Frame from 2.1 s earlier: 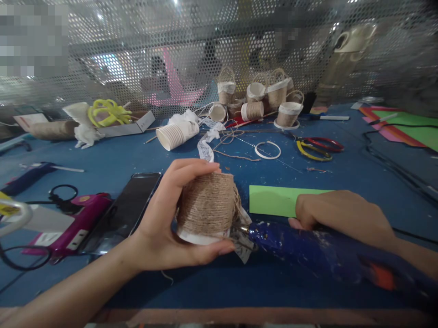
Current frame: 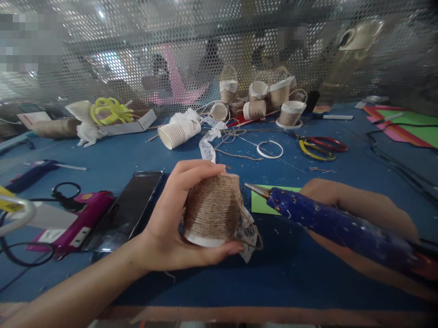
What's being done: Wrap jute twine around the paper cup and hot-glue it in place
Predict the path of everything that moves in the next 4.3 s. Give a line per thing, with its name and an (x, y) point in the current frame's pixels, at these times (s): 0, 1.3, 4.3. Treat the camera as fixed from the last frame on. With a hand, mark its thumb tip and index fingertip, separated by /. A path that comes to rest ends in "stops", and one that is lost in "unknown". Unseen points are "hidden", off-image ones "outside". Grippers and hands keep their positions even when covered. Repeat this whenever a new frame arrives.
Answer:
twine-wrapped paper cup: (212, 210) (216, 215) (215, 220)
blue hot glue gun with orange switch: (342, 229) (339, 236) (333, 251)
left hand: (239, 248)/(230, 169) (239, 259)/(237, 176) (243, 271)/(243, 184)
right hand: (303, 216)/(315, 228) (298, 214)/(296, 227) (298, 239)/(297, 235)

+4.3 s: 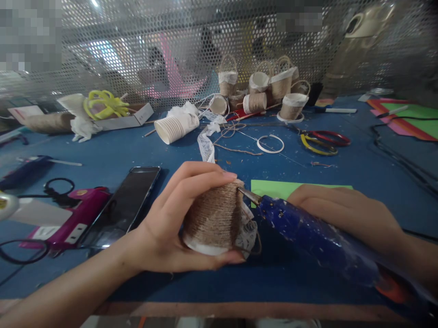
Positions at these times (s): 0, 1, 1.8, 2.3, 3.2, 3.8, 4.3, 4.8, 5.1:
twine-wrapped paper cup: (212, 217) (210, 213) (205, 200) (204, 195) (206, 198) stops
blue hot glue gun with orange switch: (335, 248) (336, 242) (329, 228) (330, 214) (330, 232) (327, 233) (323, 234) stops
left hand: (242, 268)/(242, 178) (238, 263)/(232, 171) (237, 248)/(218, 158) (239, 235)/(219, 156) (238, 235)/(223, 159) (238, 236)/(229, 161) (237, 233)/(231, 166) stops
right hand: (299, 236)/(297, 231) (299, 223)/(294, 227) (297, 226)/(287, 208) (295, 201)/(292, 200) (303, 222)/(293, 219) (297, 225)/(290, 220) (292, 227)/(286, 221) stops

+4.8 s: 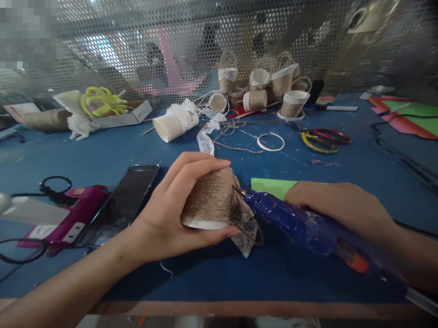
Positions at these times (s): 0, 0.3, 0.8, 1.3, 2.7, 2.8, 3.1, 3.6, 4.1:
left hand: (235, 231)/(234, 165) (236, 232)/(233, 165) (236, 230)/(233, 163) (237, 230)/(232, 165) (235, 232)/(232, 172) (235, 233)/(231, 172) (235, 233)/(233, 178) stops
right hand: (294, 228)/(288, 221) (293, 228)/(288, 221) (293, 228)/(289, 220) (294, 228)/(289, 220) (295, 229)/(290, 222) (293, 230)/(290, 223) (291, 243)/(285, 221) (297, 239)/(287, 226) (293, 237)/(286, 221)

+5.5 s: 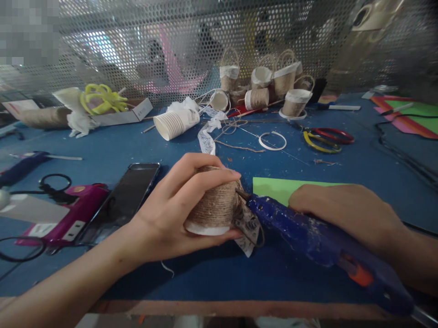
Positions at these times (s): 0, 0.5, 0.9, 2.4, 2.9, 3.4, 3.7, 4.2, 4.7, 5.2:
twine-wrapped paper cup: (212, 202) (212, 202) (212, 203) (215, 204) (215, 205) (216, 205) (216, 206) (217, 207) stops
blue hot glue gun with orange switch: (326, 244) (325, 244) (326, 246) (319, 245) (318, 245) (317, 245) (316, 244) (312, 243) stops
left hand: (237, 230)/(236, 177) (237, 229)/(235, 176) (238, 231)/(236, 176) (235, 224)/(243, 182) (235, 226)/(241, 184) (233, 225)/(239, 184) (232, 223)/(238, 184) (232, 224)/(239, 189) (232, 225)/(240, 194) (232, 225)/(240, 194)
right hand: (292, 242)/(289, 217) (295, 248)/(290, 223) (295, 239)/(291, 223) (291, 240)/(288, 222) (292, 242)/(288, 221) (297, 226)/(289, 222) (291, 247)/(288, 223) (293, 240)/(287, 222) (295, 231)/(288, 224) (296, 225)/(287, 223)

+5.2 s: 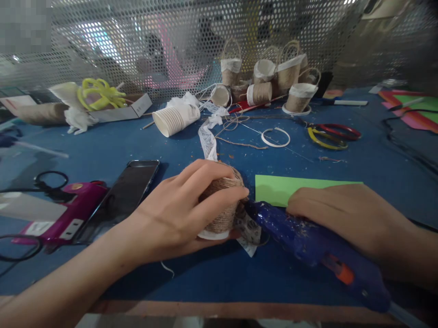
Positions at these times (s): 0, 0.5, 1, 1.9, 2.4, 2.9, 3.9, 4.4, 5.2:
twine-wrapped paper cup: (220, 207) (220, 206) (219, 206) (212, 193) (209, 186) (212, 190) (220, 198) (215, 193) (215, 189)
blue hot glue gun with orange switch: (317, 245) (317, 246) (317, 245) (325, 245) (329, 243) (346, 242) (358, 260) (357, 255) (360, 253)
left hand: (234, 224)/(242, 192) (234, 223)/(243, 193) (233, 222)/(242, 190) (239, 221)/(233, 167) (236, 211)/(228, 155) (241, 229)/(230, 158) (247, 245)/(242, 174) (245, 238)/(234, 167) (240, 233)/(229, 159)
right hand: (302, 226)/(292, 223) (301, 227)/(292, 224) (296, 233)/(292, 225) (300, 231)/(298, 225) (304, 222)/(301, 223) (309, 234)/(310, 227) (311, 223)/(330, 237) (306, 213)/(332, 235) (309, 214)/(333, 234)

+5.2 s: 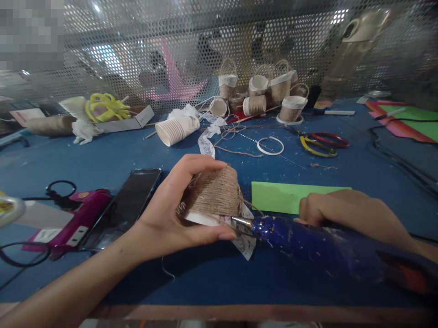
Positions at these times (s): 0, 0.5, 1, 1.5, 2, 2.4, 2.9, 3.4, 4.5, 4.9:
blue hot glue gun with orange switch: (343, 252) (344, 252) (340, 250) (344, 252) (346, 253) (347, 255) (348, 258) (348, 260) (344, 255) (343, 256)
left hand: (235, 235)/(225, 169) (229, 242)/(217, 163) (226, 240)/(212, 157) (228, 240)/(214, 157) (229, 241)/(218, 160) (229, 242)/(216, 160) (232, 241)/(219, 161) (237, 250)/(225, 163) (230, 256)/(212, 156) (230, 253)/(214, 159)
right hand: (298, 217)/(321, 236) (301, 216)/(324, 237) (302, 214)/(322, 235) (301, 220)/(323, 236) (302, 221)/(323, 236) (304, 225)/(321, 237) (301, 226)/(322, 239) (300, 225)/(322, 237) stops

